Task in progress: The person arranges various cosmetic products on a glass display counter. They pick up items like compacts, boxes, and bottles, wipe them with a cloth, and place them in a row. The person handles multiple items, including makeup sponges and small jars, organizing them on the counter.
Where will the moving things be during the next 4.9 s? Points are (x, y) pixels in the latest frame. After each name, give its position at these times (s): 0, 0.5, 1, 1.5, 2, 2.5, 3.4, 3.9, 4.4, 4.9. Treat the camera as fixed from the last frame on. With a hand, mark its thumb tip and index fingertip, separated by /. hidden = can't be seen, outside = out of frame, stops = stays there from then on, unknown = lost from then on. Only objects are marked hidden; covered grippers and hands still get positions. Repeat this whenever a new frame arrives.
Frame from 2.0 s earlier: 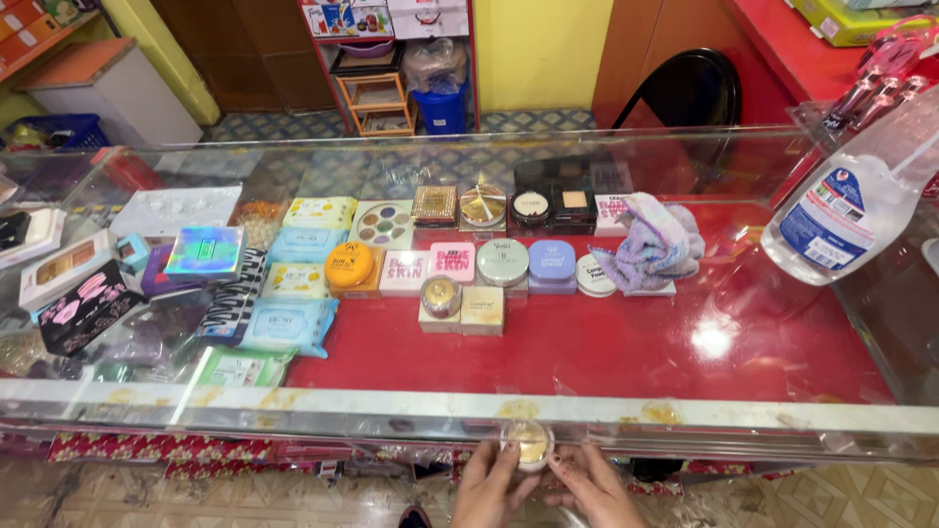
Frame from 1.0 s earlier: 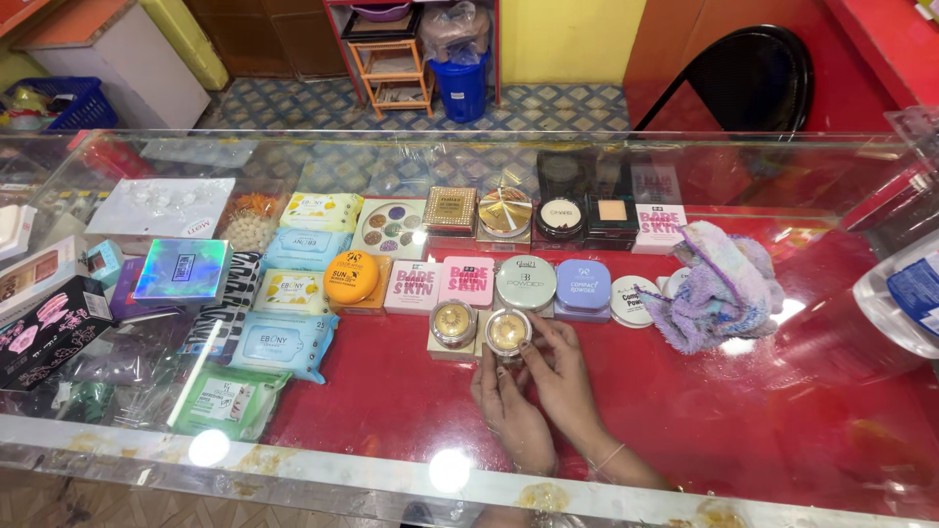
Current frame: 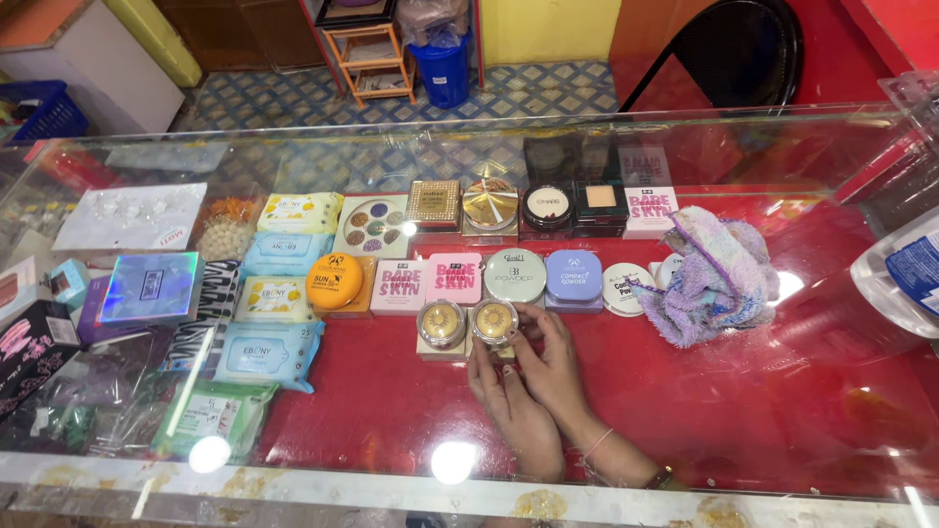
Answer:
purple and blue cleaning cloth: (707, 279) (707, 279) (707, 279) (707, 279) (697, 275) (527, 288) (381, 334) (356, 324) (347, 364) (319, 381)
black box with pink floral print: (26, 352) (26, 352) (26, 352) (26, 352) (26, 352) (26, 352) (108, 382) (236, 384) (250, 371) (403, 341)
left hand: (506, 372)/(480, 337) (512, 379)/(483, 344) (531, 438)/(519, 397) (567, 527)/(566, 475) (564, 427)/(547, 341) (227, 354)/(170, 296) (137, 424)/(60, 351) (285, 409)/(152, 316) (263, 362)/(296, 322) (323, 386)/(380, 374)
right hand: (512, 334)/(514, 308) (527, 345)/(530, 313) (541, 453)/(531, 406) outside (661, 340)/(687, 258) (497, 347)/(481, 276) (333, 357)/(290, 314) (315, 353)/(321, 307) (295, 410)/(257, 362) (279, 436)/(224, 388)

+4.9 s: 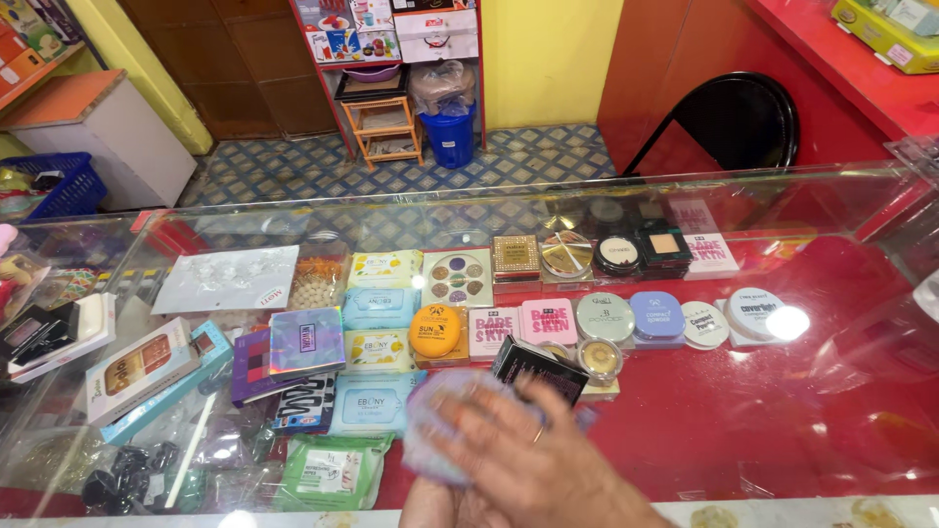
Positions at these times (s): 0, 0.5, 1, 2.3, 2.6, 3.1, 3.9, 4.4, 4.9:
purple and blue cleaning cloth: (455, 421) (525, 372) (565, 338) (559, 341) (460, 400) (490, 387) (592, 371) (631, 358) (520, 381)
black box with pink floral print: (536, 375) (537, 442) (542, 394) (637, 345) stops
holographic square box: (307, 340) (307, 340) (307, 340) (387, 358) (419, 383) (487, 437) (523, 387) (556, 362) (556, 362)
purple eyeshadow palette box: (260, 365) (260, 365) (260, 365) (260, 365) (260, 365) (260, 365) (260, 365) (260, 365) (280, 356)
left hand: (452, 426)/(500, 412) (500, 427)/(539, 423) (488, 400)/(551, 406) (409, 410)/(380, 322) (505, 448)/(415, 333) (519, 464)/(403, 335) (520, 398)/(507, 358) (518, 397)/(460, 309) (267, 413)/(260, 323)
right hand: (479, 466)/(440, 423) (560, 388)/(535, 352) (593, 383)/(572, 331) (558, 372)/(550, 325) (479, 441)/(465, 390) (521, 434)/(494, 380) (619, 378)/(615, 336) (648, 370)/(634, 322) (536, 416)/(502, 362)

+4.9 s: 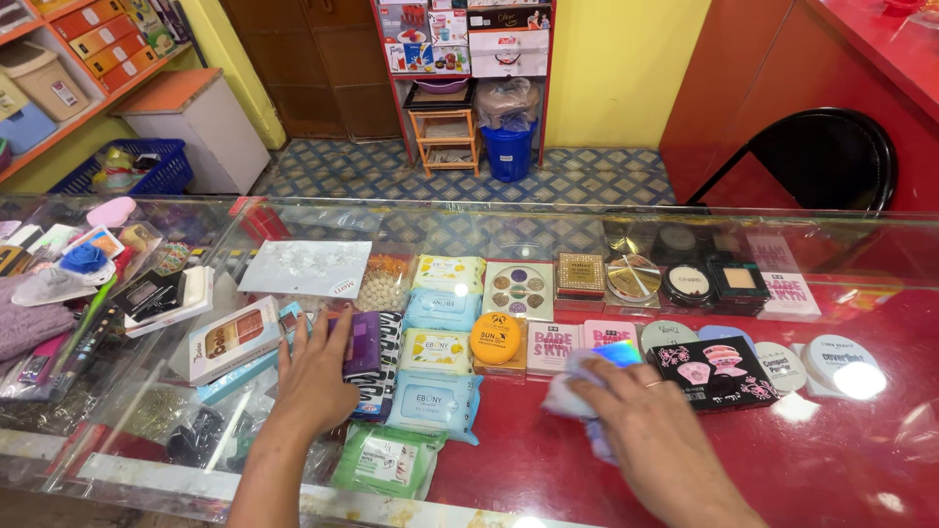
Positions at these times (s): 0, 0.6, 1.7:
purple and blue cleaning cloth: (581, 399) (534, 423) (586, 444)
purple eyeshadow palette box: (357, 343) (533, 411) (584, 416)
left hand: (340, 395)/(342, 311) (546, 484)/(514, 339) (543, 427)/(591, 427)
right hand: (602, 436)/(572, 377) (562, 475)/(538, 430) (601, 524)/(593, 497)

